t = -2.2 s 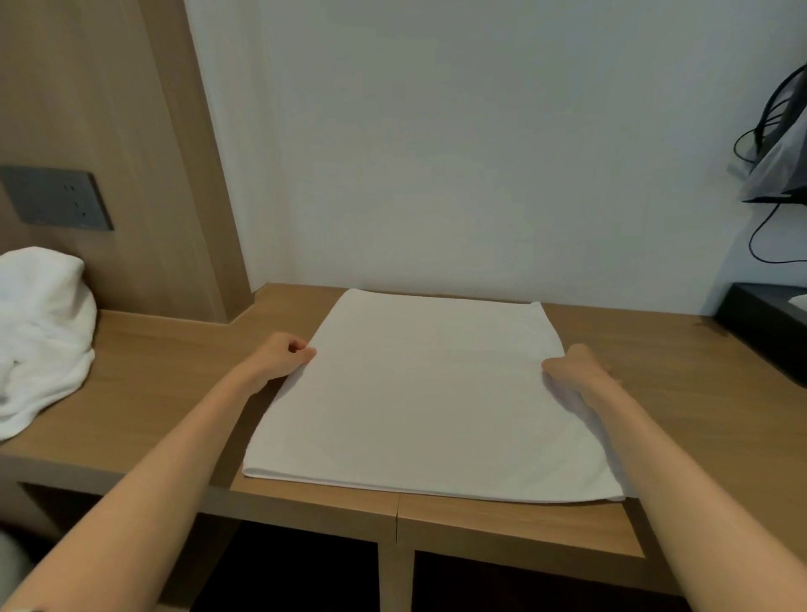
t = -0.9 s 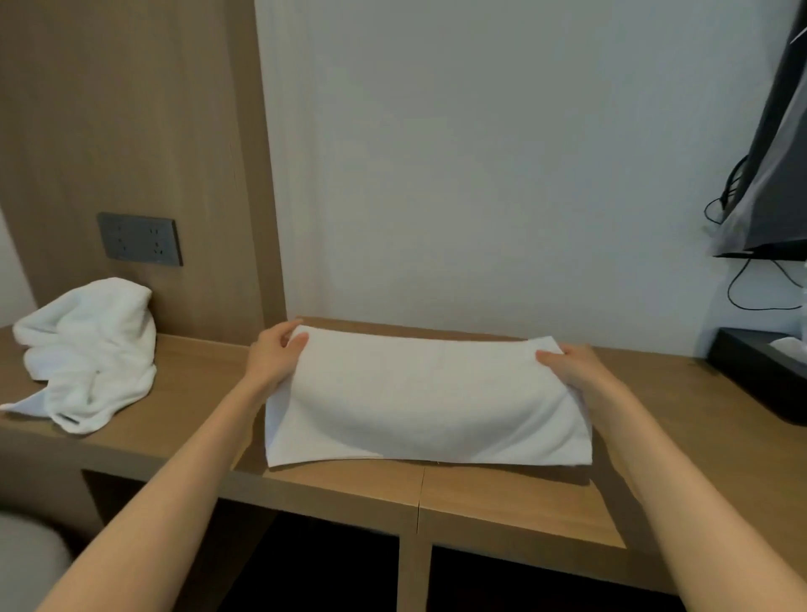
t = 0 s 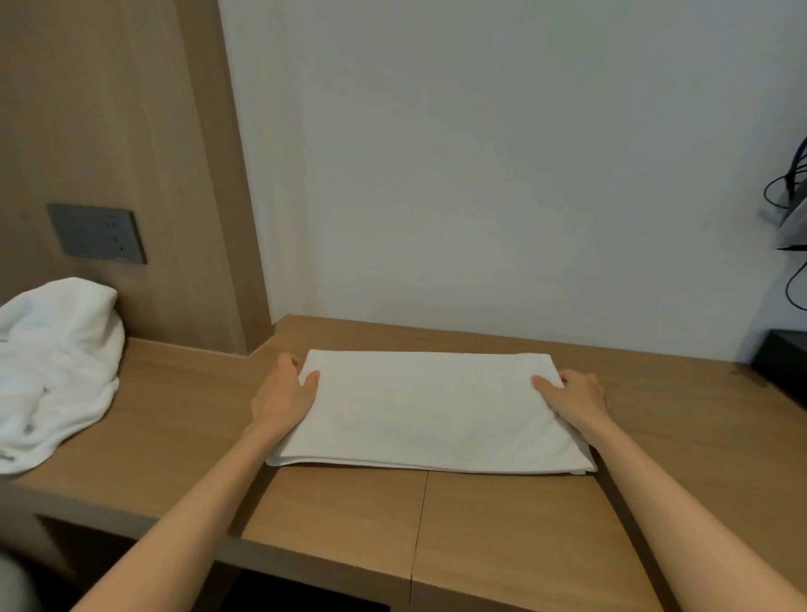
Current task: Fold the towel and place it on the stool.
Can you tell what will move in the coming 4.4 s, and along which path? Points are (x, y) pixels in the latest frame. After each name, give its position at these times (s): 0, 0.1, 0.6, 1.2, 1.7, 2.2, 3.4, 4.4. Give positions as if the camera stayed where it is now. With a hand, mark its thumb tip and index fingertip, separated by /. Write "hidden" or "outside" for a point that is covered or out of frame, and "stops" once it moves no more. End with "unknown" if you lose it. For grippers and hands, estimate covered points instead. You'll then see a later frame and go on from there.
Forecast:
white towel: (431, 410) (431, 409) (435, 394) (438, 394) (439, 398) (439, 398) (429, 362) (439, 455)
left hand: (314, 367)/(297, 362) (312, 377)/(296, 376) (298, 359)/(294, 366) (310, 390)/(302, 390) (387, 391)/(383, 373) (354, 437)/(385, 413) (270, 285)/(270, 282) (327, 373)/(316, 386)
right hand: (535, 376)/(547, 386) (530, 380)/(542, 396) (563, 369)/(557, 370) (554, 393)/(567, 393) (486, 391)/(477, 384) (516, 435)/(482, 410) (568, 305)/(574, 308) (524, 393)/(558, 403)

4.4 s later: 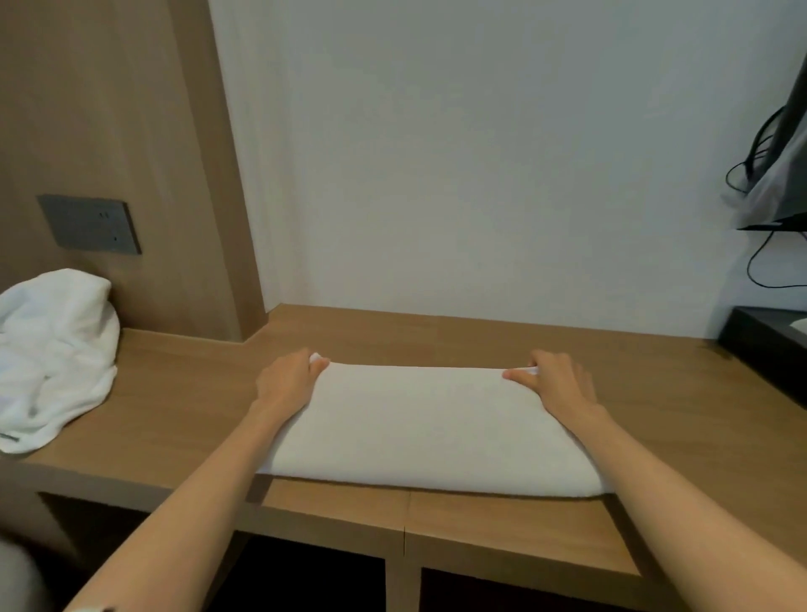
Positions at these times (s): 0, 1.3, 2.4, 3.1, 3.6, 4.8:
white towel: (429, 427) (427, 416) (373, 351) (304, 267) (188, 256) hidden
left hand: (322, 353)/(312, 367) (316, 381)/(315, 379) (270, 298)/(267, 308) (168, 233)/(168, 249) outside unknown
right hand: (507, 367)/(539, 376) (524, 394)/(529, 383) (466, 299)/(473, 289) (403, 211)/(408, 209) (308, 195)/(310, 194) outside

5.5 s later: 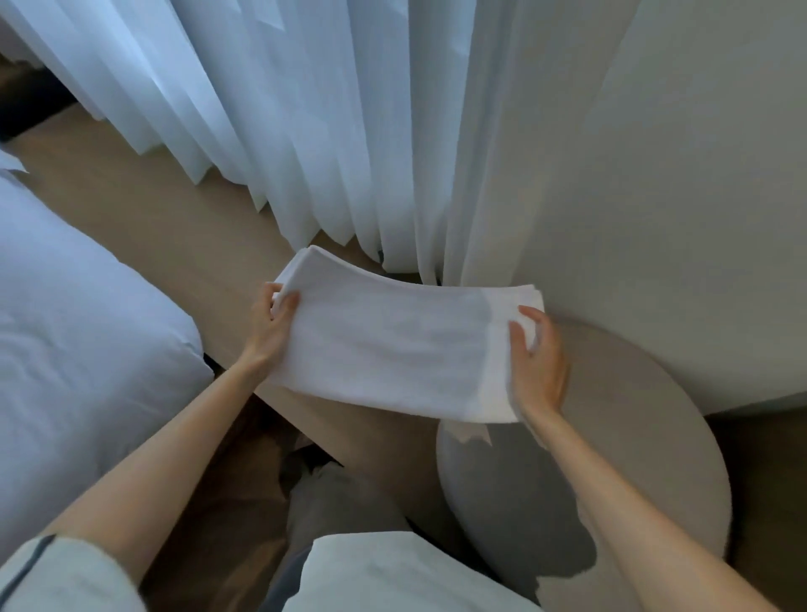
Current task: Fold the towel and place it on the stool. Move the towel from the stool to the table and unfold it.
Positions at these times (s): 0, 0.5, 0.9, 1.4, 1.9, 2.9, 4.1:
white towel: (403, 347) (312, 275) (314, 269) (339, 306) (340, 311) (353, 305) (353, 305)
left hand: (294, 290)/(290, 293) (236, 214)/(235, 219) (253, 215)/(251, 220) (289, 261)/(287, 266) (285, 264)/(283, 270) (316, 288)/(318, 265) (354, 294)/(375, 273)
right hand: (517, 326)/(519, 312) (395, 275)/(406, 268) (383, 266)/(395, 263) (398, 311)/(407, 307) (397, 325)/(410, 315) (366, 313)/(384, 298) (421, 331)/(435, 314)

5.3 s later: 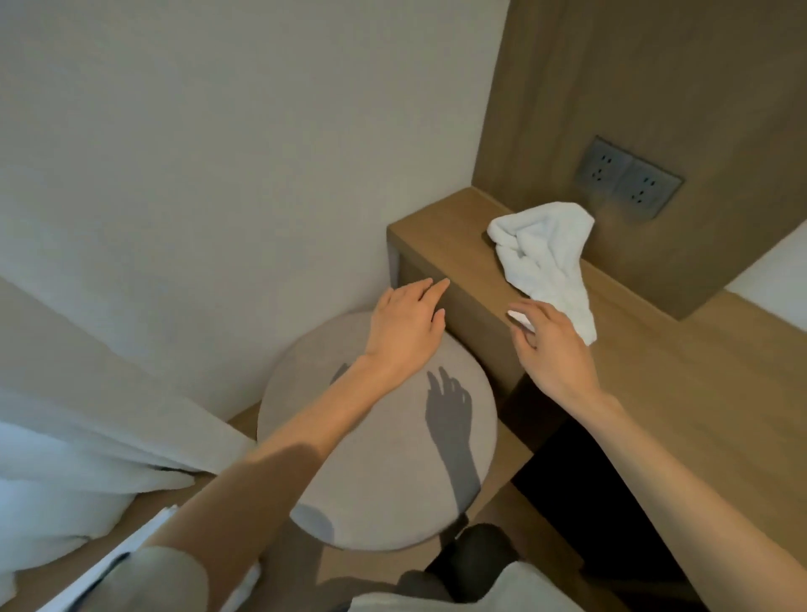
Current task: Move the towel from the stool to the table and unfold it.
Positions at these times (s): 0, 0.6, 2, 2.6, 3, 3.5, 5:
white towel: (545, 259) (561, 261) (706, 291) outside outside outside outside
left hand: (439, 304)/(441, 270) (527, 314)/(532, 292) (706, 242)/(709, 244) outside outside outside (779, 316)/(772, 322)
right hand: (514, 325)/(508, 305) (560, 334)/(560, 320) (793, 229)/(797, 226) outside outside unknown

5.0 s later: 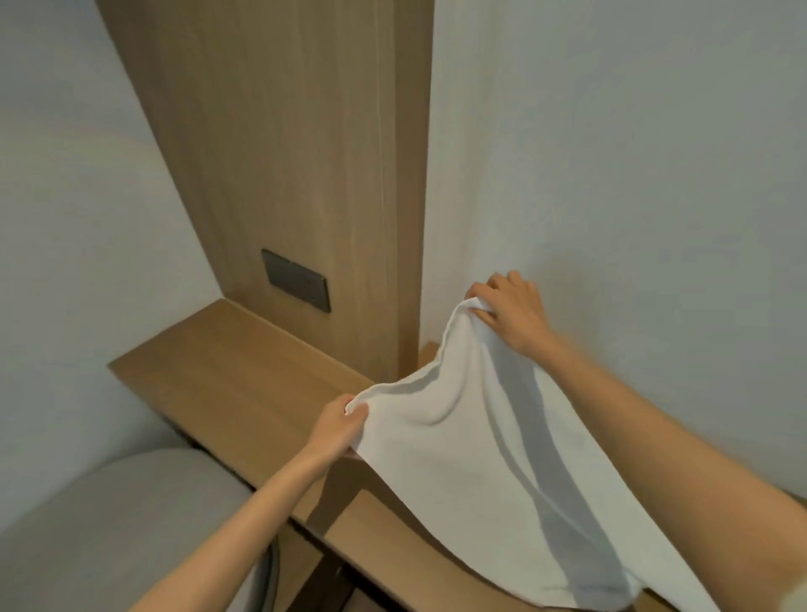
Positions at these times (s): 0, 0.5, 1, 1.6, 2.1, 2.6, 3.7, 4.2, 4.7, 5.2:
white towel: (504, 467) (496, 514) (496, 514) (483, 487) (584, 511) (556, 526) (557, 516) stops
left hand: (366, 401)/(372, 405) (404, 402)/(406, 387) (558, 448)/(571, 443) (634, 515)/(624, 512) (655, 407)/(641, 426) (667, 477)/(668, 449) (666, 563)/(667, 531) (569, 480)/(563, 448) (480, 402)/(472, 379) (476, 388)/(456, 360)
right hand: (471, 302)/(469, 295) (472, 350)/(461, 335) (664, 470)/(650, 459) outside outside outside outside (679, 526)/(673, 499) (513, 430)/(519, 406) (496, 418)/(507, 392)

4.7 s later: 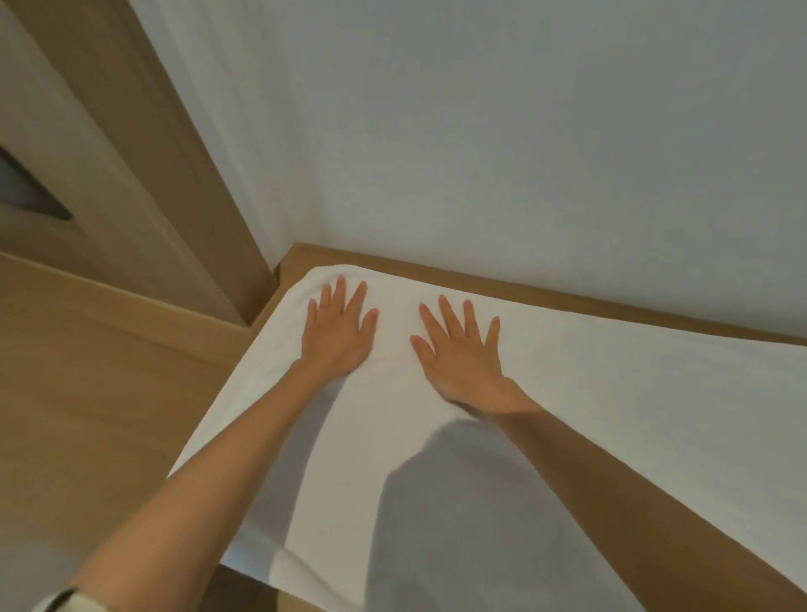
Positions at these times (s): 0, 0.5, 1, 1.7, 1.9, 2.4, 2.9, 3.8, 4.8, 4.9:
left hand: (370, 308)/(358, 280) (365, 291)/(335, 259) (368, 338)/(346, 307) (246, 421)/(232, 382) (311, 413)/(295, 366) (616, 394)/(607, 349) (642, 394)/(616, 342) (617, 472)/(608, 418) (645, 423)/(636, 371) (637, 403)/(629, 356)
right hand: (417, 336)/(425, 301) (392, 326)/(407, 287) (432, 316)/(429, 303) (422, 386)/(424, 360) (459, 377)/(463, 340) (654, 391)/(653, 352) outside (742, 550)/(740, 488) (772, 473)/(789, 424) (733, 440)/(744, 396)

